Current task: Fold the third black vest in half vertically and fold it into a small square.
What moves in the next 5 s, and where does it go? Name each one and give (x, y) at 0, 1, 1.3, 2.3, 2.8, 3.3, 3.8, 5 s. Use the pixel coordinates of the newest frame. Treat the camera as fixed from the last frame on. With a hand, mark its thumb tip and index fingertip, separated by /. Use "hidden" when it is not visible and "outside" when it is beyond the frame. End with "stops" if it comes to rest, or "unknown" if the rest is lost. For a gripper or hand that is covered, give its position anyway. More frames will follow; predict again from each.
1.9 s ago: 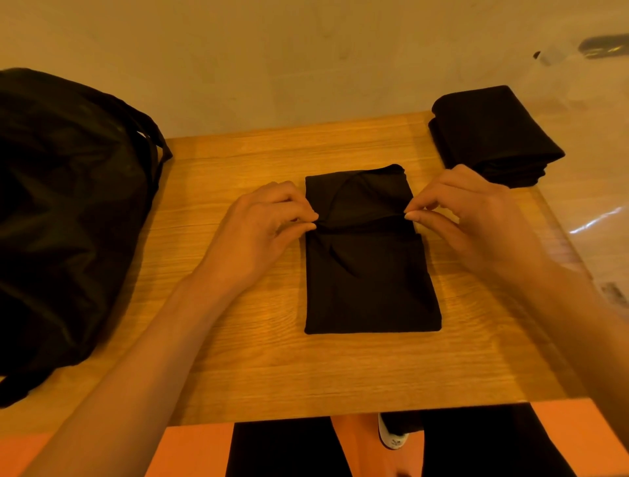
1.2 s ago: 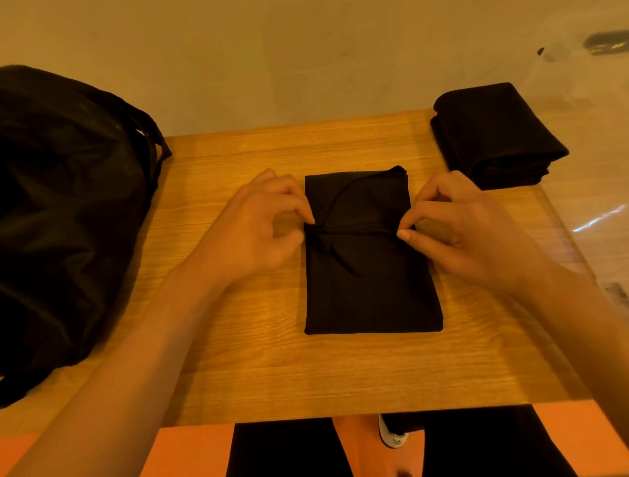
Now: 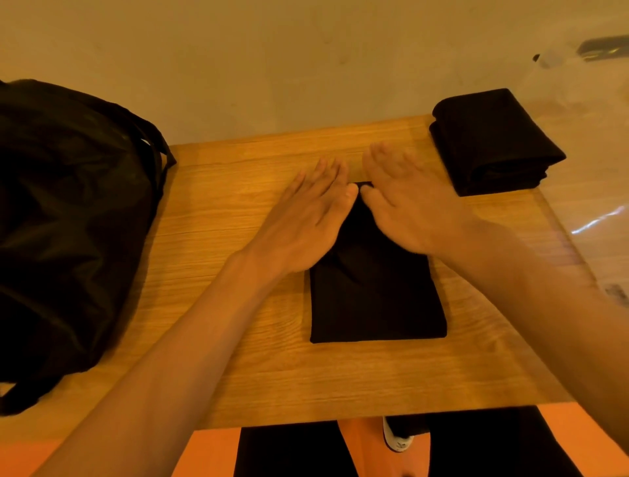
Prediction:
black vest: (374, 264) (365, 265) (369, 268) (372, 268) (367, 257) (363, 257) (360, 260) (358, 260)
left hand: (353, 187)/(346, 163) (337, 351)/(340, 300) (325, 340)/(323, 320) (317, 227)/(323, 220) (315, 214)/(317, 220) (313, 209)/(312, 213) (330, 222)/(330, 215) (339, 248)/(319, 199)
right hand: (368, 183)/(369, 148) (407, 348)/(395, 290) (440, 340)/(425, 305) (429, 221)/(415, 208) (409, 208)/(401, 204) (402, 208)/(395, 205) (386, 227)/(381, 209) (380, 250)/(382, 195)

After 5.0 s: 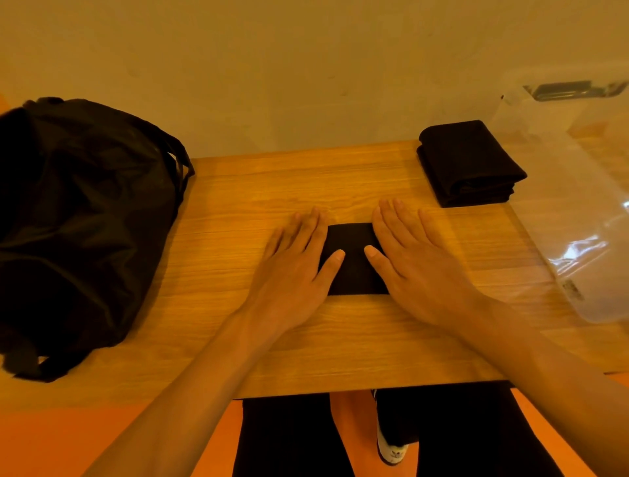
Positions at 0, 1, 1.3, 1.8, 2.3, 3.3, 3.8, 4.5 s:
left hand: (338, 247)/(321, 206) (330, 235)/(309, 220) (329, 243)/(308, 237) (335, 235)/(335, 228) (320, 255)/(312, 251) (321, 251)/(313, 250) (294, 221)/(293, 216) (350, 228)/(338, 216)
right hand: (373, 246)/(376, 203) (387, 220)/(385, 206) (365, 241)/(378, 227) (377, 241)/(381, 241) (382, 235)/(385, 222) (365, 237)/(364, 215) (382, 220)/(378, 198) (392, 214)/(399, 220)

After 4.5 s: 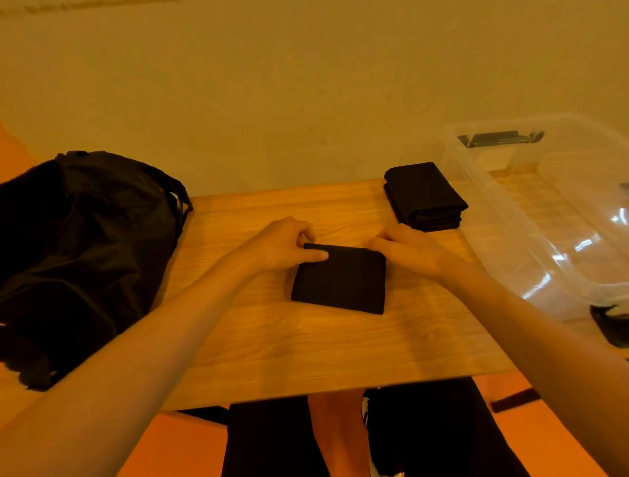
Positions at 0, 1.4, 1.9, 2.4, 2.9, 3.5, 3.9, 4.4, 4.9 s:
black vest: (340, 278) (385, 212) (424, 177) (426, 185) (428, 180) stops
left hand: (326, 252)/(316, 242) (377, 175)/(373, 176) (437, 148)/(427, 144) (440, 161)/(432, 160) (401, 155)/(412, 149) (386, 139)/(367, 133) (246, 180)/(239, 162) outside (13, 294)/outside
right hand: (359, 239)/(367, 244) (430, 203)/(429, 207) (466, 183)/(460, 197) (448, 191)/(457, 204) (416, 216)/(423, 190) (420, 217)/(445, 191) (310, 196)/(338, 158) outside/(43, 162) (37, 240)/(49, 208)

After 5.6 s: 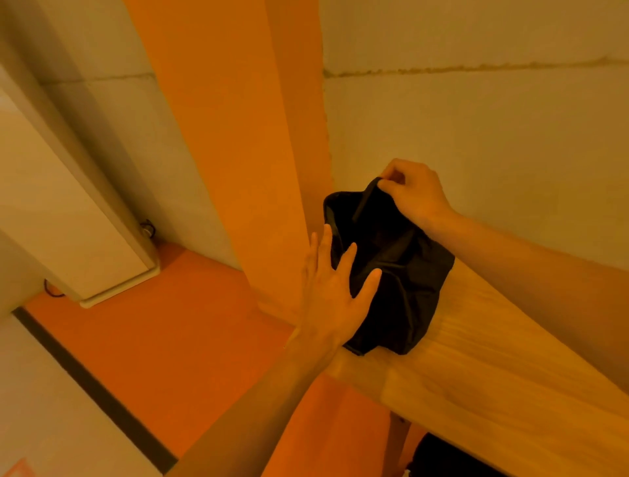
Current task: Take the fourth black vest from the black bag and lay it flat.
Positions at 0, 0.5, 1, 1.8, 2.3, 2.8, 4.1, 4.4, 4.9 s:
black vest: (374, 211) (433, 113) outside hidden outside outside outside outside outside
left hand: (376, 268)/(357, 242) (417, 114)/(408, 114) outside unknown
right hand: (382, 181)/(381, 184) outside unknown

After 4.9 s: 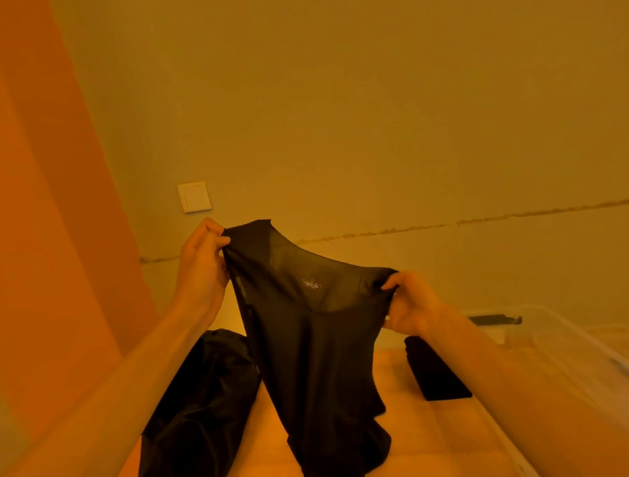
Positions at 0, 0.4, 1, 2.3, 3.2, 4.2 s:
black vest: (319, 369) (278, 368) (286, 376) (321, 351) (284, 277) (265, 310)
left hand: (229, 244)/(217, 247) (222, 237)/(194, 246) (227, 249)/(198, 253) (210, 237)/(202, 227) (208, 125)/(201, 116) (210, 156)/(203, 137)
right hand: (385, 297)/(377, 288) (346, 293)/(354, 312) (301, 320)/(312, 339) (399, 213)/(391, 198) (390, 86)/(386, 88) (375, 144)/(371, 151)

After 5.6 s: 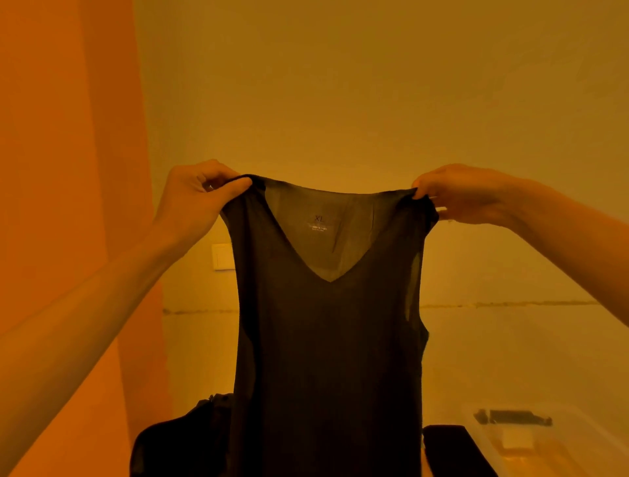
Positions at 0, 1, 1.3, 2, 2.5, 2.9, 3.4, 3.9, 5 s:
black vest: (329, 374) (325, 460) (352, 454) outside outside outside outside outside outside
left hand: (245, 178)/(247, 182) (226, 212)/(224, 215) (296, 304)/(294, 306) (303, 388)/(298, 394) (312, 400)/(305, 391) outside outside outside outside
right hand: (411, 200)/(416, 199) (438, 193)/(437, 198) (383, 300)/(388, 306) (377, 385)/(386, 386) (371, 397)/(373, 389) outside outside outside outside

